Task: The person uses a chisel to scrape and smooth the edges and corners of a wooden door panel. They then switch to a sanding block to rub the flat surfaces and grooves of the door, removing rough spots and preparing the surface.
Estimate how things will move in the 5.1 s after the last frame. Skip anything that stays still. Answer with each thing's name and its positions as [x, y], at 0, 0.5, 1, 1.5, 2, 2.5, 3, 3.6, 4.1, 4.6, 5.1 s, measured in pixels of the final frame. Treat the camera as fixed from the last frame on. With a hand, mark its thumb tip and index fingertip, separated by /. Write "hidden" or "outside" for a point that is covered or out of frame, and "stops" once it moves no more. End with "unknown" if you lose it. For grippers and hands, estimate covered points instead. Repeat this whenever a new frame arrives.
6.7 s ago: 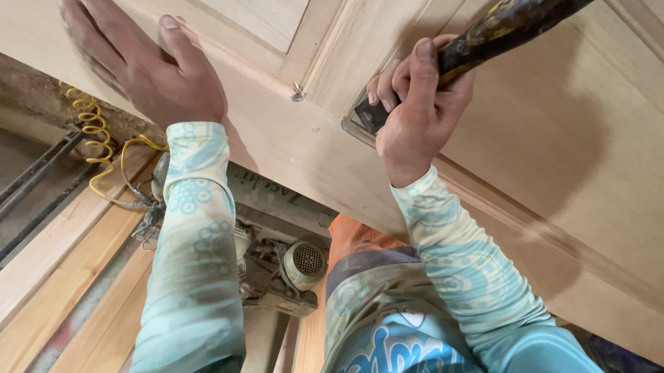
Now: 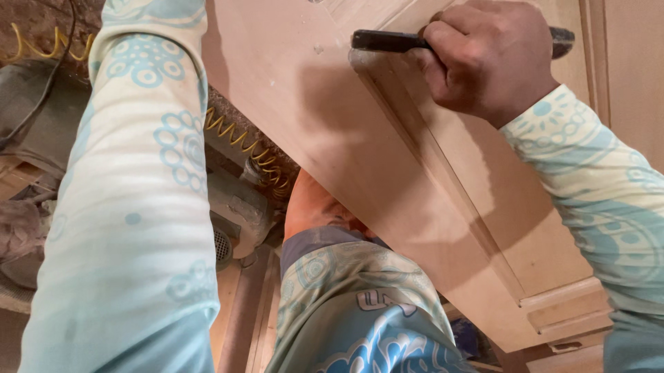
chisel with black and yellow handle: [446, 44] [449, 67] [410, 143] [399, 134] [390, 134] [372, 133] [375, 135] [387, 135] [363, 128] stops
right hand: [429, 55]/[443, 52] [444, 81]/[456, 79] [429, 154]/[439, 123] [450, 141]/[435, 98] [424, 138]/[424, 90] [409, 137]/[422, 86] [416, 142]/[419, 91] [420, 138]/[415, 91] [401, 137]/[415, 85] [397, 134]/[417, 87] [395, 130]/[414, 77]

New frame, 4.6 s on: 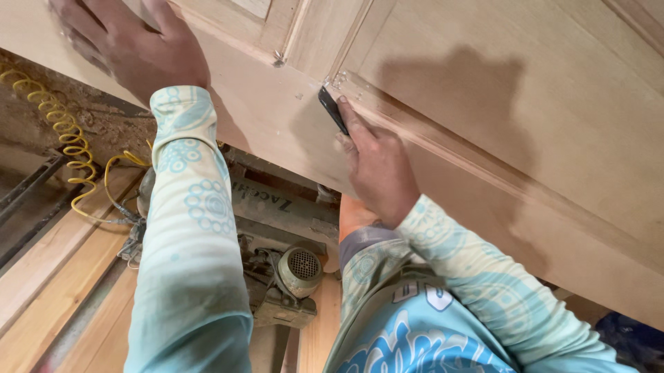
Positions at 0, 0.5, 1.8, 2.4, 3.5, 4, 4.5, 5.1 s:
chisel with black and yellow handle: [349, 135] [344, 132] [363, 134] [359, 133] [544, 120] [506, 117] stops
left hand: outside outside outside outside outside outside [108, 25]/outside [118, 21]/outside
right hand: [341, 141]/[344, 96] [337, 138]/[332, 93] [353, 132]/[349, 86] [356, 131]/[345, 92] [531, 121]/[558, 89] outside outside [318, 129]/[304, 100]

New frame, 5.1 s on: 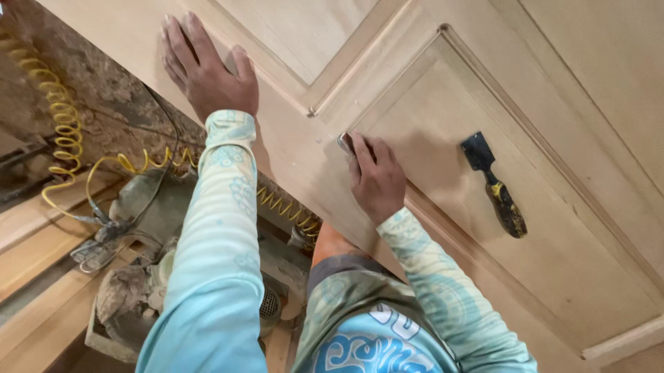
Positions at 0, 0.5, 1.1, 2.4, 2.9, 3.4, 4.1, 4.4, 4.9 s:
small folded sandpaper block: [347, 143] [346, 149] [348, 145] [347, 124] [350, 125] [355, 116] [369, 126] [364, 135] [365, 136]
right hand: [357, 167]/[355, 142] [350, 154]/[342, 149] [358, 155]/[348, 148] [347, 130]/[347, 121] [351, 129]/[350, 124] [357, 126]/[358, 120] [378, 129]/[375, 119] [370, 145]/[366, 130] [371, 149]/[369, 133]

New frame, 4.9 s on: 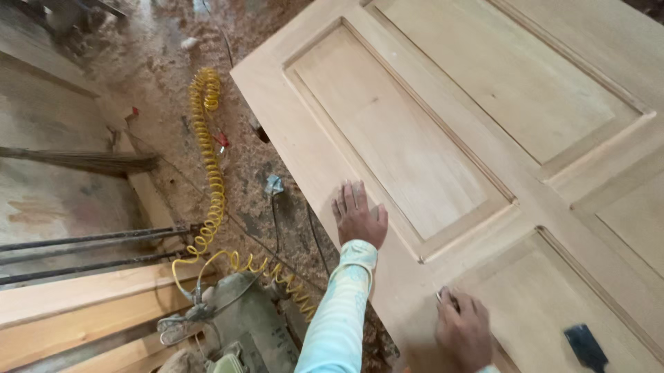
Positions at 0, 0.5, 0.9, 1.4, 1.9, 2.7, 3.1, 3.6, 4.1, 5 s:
small folded sandpaper block: [442, 297] [447, 313] [437, 302] [434, 309] [441, 295] [441, 295] [439, 301] [444, 323] outside [463, 237]
left hand: [381, 206]/[357, 181] [381, 207]/[359, 181] [382, 207]/[363, 180] [383, 203]/[365, 174] [383, 202]/[366, 173] [382, 203]/[365, 174] [385, 202]/[368, 172] [386, 200]/[370, 171] [389, 198]/[373, 170] [388, 199]/[367, 172]
right hand: [444, 311]/[446, 296] [445, 319]/[444, 302] [439, 320]/[438, 305] [433, 309]/[432, 297] [446, 299]/[444, 287] [442, 299]/[440, 298] [438, 313]/[439, 298] [445, 336]/[447, 321] outside/[486, 372] [479, 246]/[467, 227]

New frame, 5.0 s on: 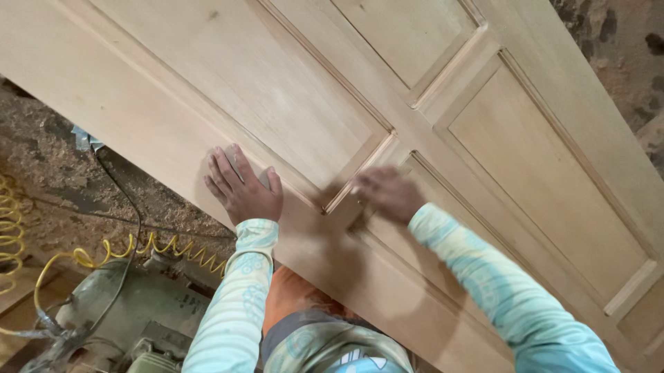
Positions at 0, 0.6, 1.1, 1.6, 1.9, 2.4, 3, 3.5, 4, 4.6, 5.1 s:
small folded sandpaper block: [358, 189] [356, 168] [317, 185] [406, 200] [447, 118] [449, 62] [439, 80] [442, 78] [437, 87] stops
left hand: [270, 169]/[232, 144] [271, 161]/[244, 136] [273, 158]/[249, 131] [306, 122]/[273, 83] [378, 64]/[357, 16] [385, 63]/[359, 26] [384, 64]/[358, 26] [385, 65]/[361, 26] [386, 63]/[363, 26] stops
right hand: [374, 194]/[360, 177] [360, 178]/[354, 165] [322, 198]/[315, 185] [415, 205]/[414, 198] [454, 129]/[452, 115] [451, 75]/[449, 66] [443, 88]/[438, 82] [451, 86]/[443, 82] [437, 98]/[434, 92] [442, 97]/[438, 92] [441, 91]/[438, 85]

